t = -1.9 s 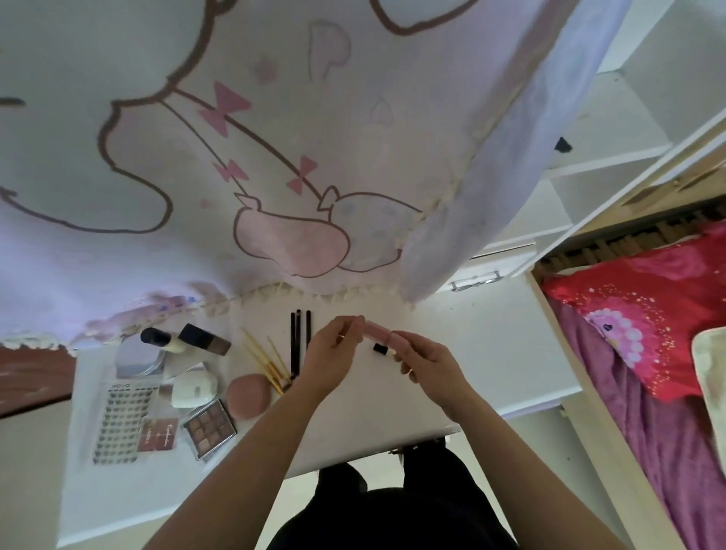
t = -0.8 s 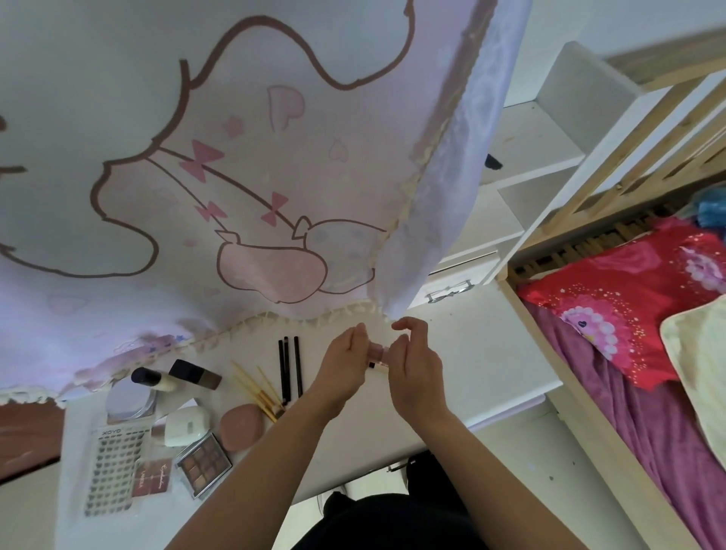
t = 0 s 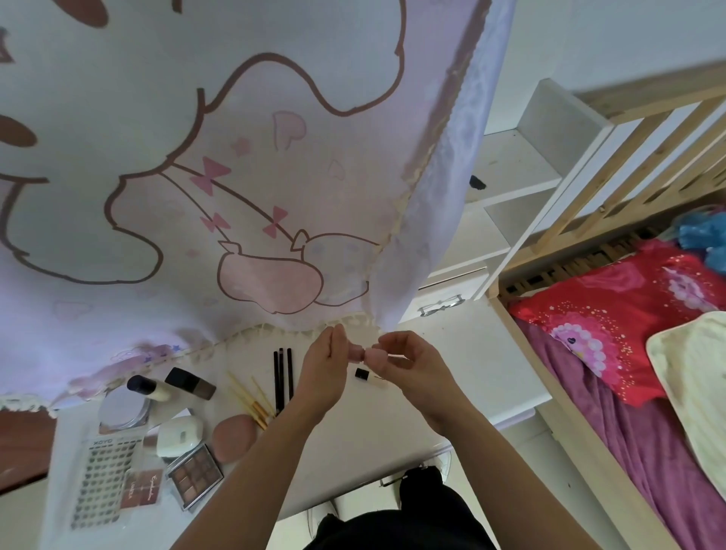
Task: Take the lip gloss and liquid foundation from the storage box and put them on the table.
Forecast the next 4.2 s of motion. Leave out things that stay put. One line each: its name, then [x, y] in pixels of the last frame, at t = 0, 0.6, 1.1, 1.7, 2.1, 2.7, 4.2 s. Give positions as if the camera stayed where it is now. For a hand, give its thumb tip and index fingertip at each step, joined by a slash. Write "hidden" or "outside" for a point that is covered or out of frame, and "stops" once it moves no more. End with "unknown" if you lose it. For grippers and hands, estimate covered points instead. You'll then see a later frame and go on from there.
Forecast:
pink lip gloss tube: [354, 353] [355, 351] [355, 355] [351, 348] [369, 344] [435, 348] [443, 330]
pink lip gloss cap with wand: [375, 358] [374, 357] [378, 362] [412, 357] [457, 351] [484, 331] [465, 320]
left hand: [339, 326]/[353, 351] [342, 321]/[352, 347] [339, 326]/[348, 351] [337, 323]/[350, 344] [357, 332]/[381, 344] [444, 346]/[436, 348] [345, 406]/[332, 387]
right hand: [369, 350]/[375, 344] [377, 337]/[367, 356] [370, 360]/[370, 349] [403, 365]/[403, 345] [452, 356]/[446, 354] [476, 334]/[476, 334] [388, 385]/[390, 363]

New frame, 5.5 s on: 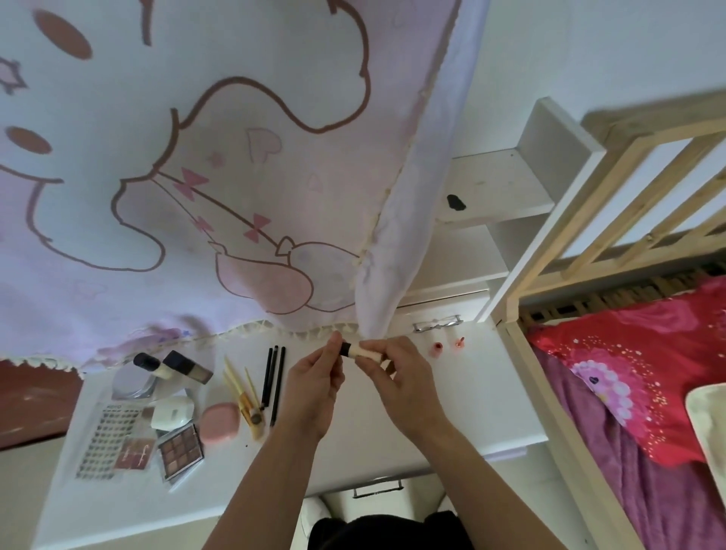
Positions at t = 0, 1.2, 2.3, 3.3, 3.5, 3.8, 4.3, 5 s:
cream lip gloss tube: [368, 355] [393, 349] [470, 359] [464, 356] stops
black lip gloss cap with wand: [345, 348] [322, 336] [445, 368] stops
frosted white lip gloss tube: [302, 390] [302, 390] [302, 390] [302, 390] [302, 390] [306, 397] [312, 409] [321, 382]
black and white lip gloss cap with wand: [291, 412] [291, 412] [291, 412] [291, 412] [291, 412] [301, 419] [320, 433] [308, 381]
left hand: [341, 337]/[354, 348] [314, 323]/[329, 334] [450, 372]/[448, 366] [318, 414]/[320, 400] [271, 430]/[272, 414] [252, 451]/[266, 429] [277, 401]/[282, 394] [305, 348]/[295, 379]
right hand: [362, 356]/[361, 348] [397, 359]/[396, 344] [466, 364]/[468, 357] [384, 415]/[387, 407] [320, 405]/[316, 382] [291, 420]/[300, 407] [317, 425]/[323, 412] [333, 355]/[327, 364]

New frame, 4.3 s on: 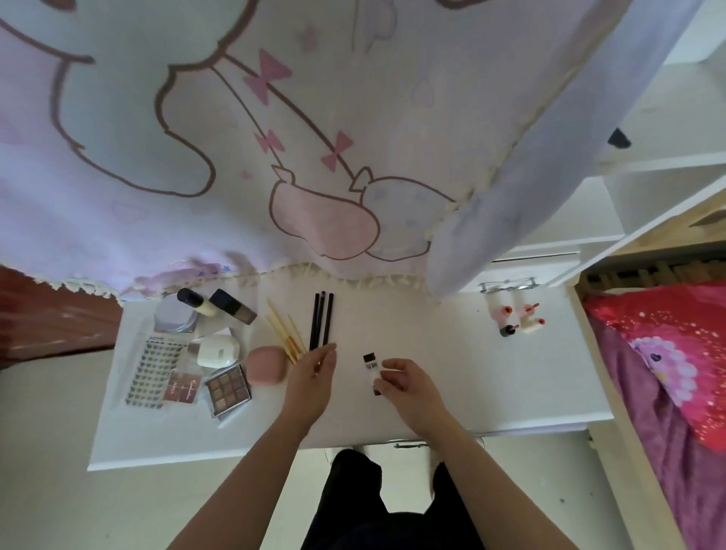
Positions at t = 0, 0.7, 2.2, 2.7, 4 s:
frosted white lip gloss tube: [371, 365] [402, 345] [488, 313] [580, 354] [541, 344]
black and white lip gloss cap with wand: [377, 389] [388, 345] [401, 322] [496, 353] [518, 350]
left hand: [333, 354]/[336, 346] [388, 307]/[375, 341] [398, 293]/[420, 317] [509, 369]/[503, 360] [473, 361]/[465, 352]
right hand: [375, 382]/[381, 369] [421, 318]/[409, 327] [498, 327]/[488, 315] [575, 365]/[564, 358] [543, 387]/[549, 383]

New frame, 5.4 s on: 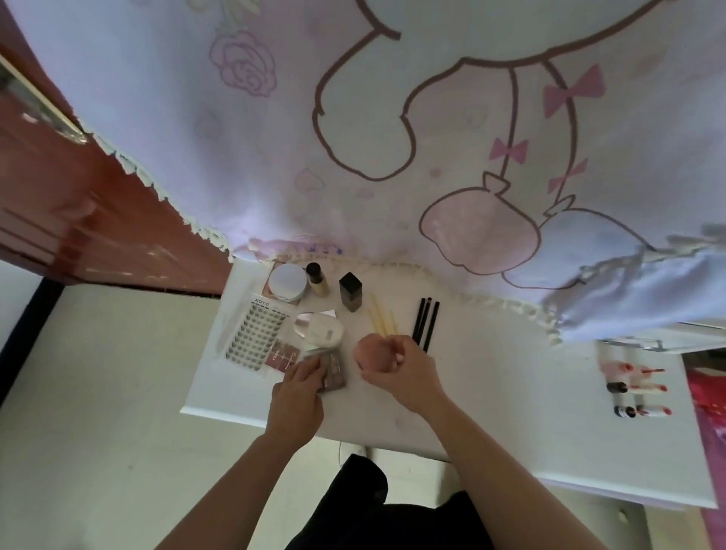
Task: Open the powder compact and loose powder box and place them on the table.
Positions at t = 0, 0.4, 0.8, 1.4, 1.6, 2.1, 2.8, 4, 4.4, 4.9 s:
pink powder compact: [374, 354] [464, 347] [554, 358] [570, 377] [561, 369] [562, 384] [570, 409] [576, 379] stops
left hand: [307, 404]/[324, 372] [433, 341]/[426, 321] [574, 371]/[574, 354] [603, 386]/[586, 375] [552, 374]/[582, 362] [550, 363]/[568, 369] [559, 407]/[567, 400] [565, 382]/[552, 370] [538, 377]/[524, 363] [356, 368]/[339, 341]
right hand: [364, 373]/[383, 343] [472, 367]/[466, 340] [574, 385]/[561, 345] [618, 367]/[593, 364] [658, 344]/[607, 369] [649, 356]/[612, 365] [617, 410]/[602, 403] [603, 418]/[595, 389] [598, 414]/[597, 395] [440, 356]/[437, 335]

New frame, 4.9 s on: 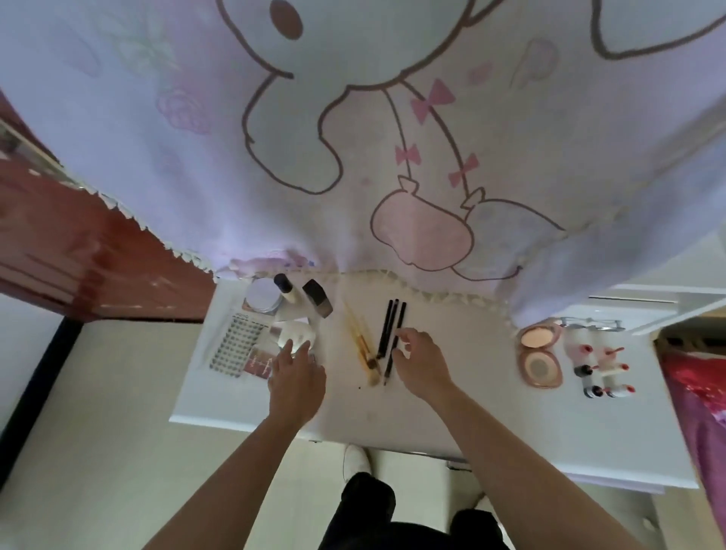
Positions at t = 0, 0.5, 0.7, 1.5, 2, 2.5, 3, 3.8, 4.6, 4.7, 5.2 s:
round loose powder jar: [263, 297] [263, 297] [263, 297] [264, 294] [258, 328] [400, 358] [474, 379] [455, 366] [454, 368] [456, 371] [454, 378]
round white loose powder lid: [262, 294] [262, 294] [262, 294] [265, 292] [258, 322] [410, 355] [484, 379] [466, 367] [465, 369] [467, 373] [466, 380]
left hand: [318, 366]/[304, 343] [259, 380]/[270, 361] [255, 378]/[266, 358] [274, 306]/[259, 280] [260, 328]/[259, 309] [421, 398]/[402, 313] [497, 424]/[489, 346] [454, 328]/[483, 342] [462, 326]/[482, 377] [468, 330]/[474, 378] [465, 334]/[478, 391]
right hand: [395, 349]/[394, 331] [302, 357]/[315, 345] [290, 375]/[314, 357] [296, 380]/[317, 346] [322, 322]/[314, 309] [429, 356]/[415, 364] [500, 369]/[485, 367] [470, 394]/[473, 334] [469, 393]/[471, 339] [469, 390]/[473, 345] [466, 403]/[474, 354]

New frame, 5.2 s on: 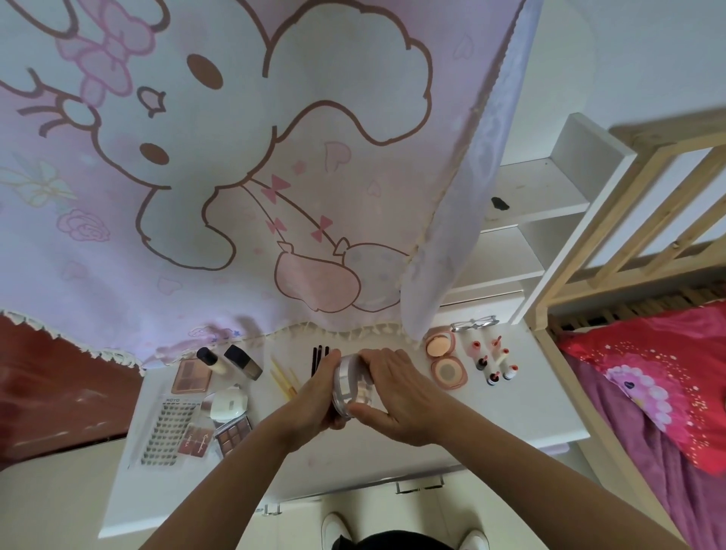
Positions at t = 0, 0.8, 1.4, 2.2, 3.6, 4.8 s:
round loose powder jar: [343, 387] [354, 383] [342, 389] [346, 384] [379, 377] [406, 354]
round white loose powder lid: [352, 386] [362, 382] [353, 388] [359, 384] [416, 394] [418, 389]
left hand: [341, 349]/[366, 393] [354, 353]/[371, 362] [335, 354]/[369, 387] [340, 354]/[369, 387] [366, 374]/[370, 378] [383, 358]/[387, 363]
right hand: [348, 403]/[356, 364] [357, 351]/[364, 360] [347, 389]/[364, 357] [349, 378]/[364, 362] [405, 413]/[426, 377] [434, 408]/[441, 402]

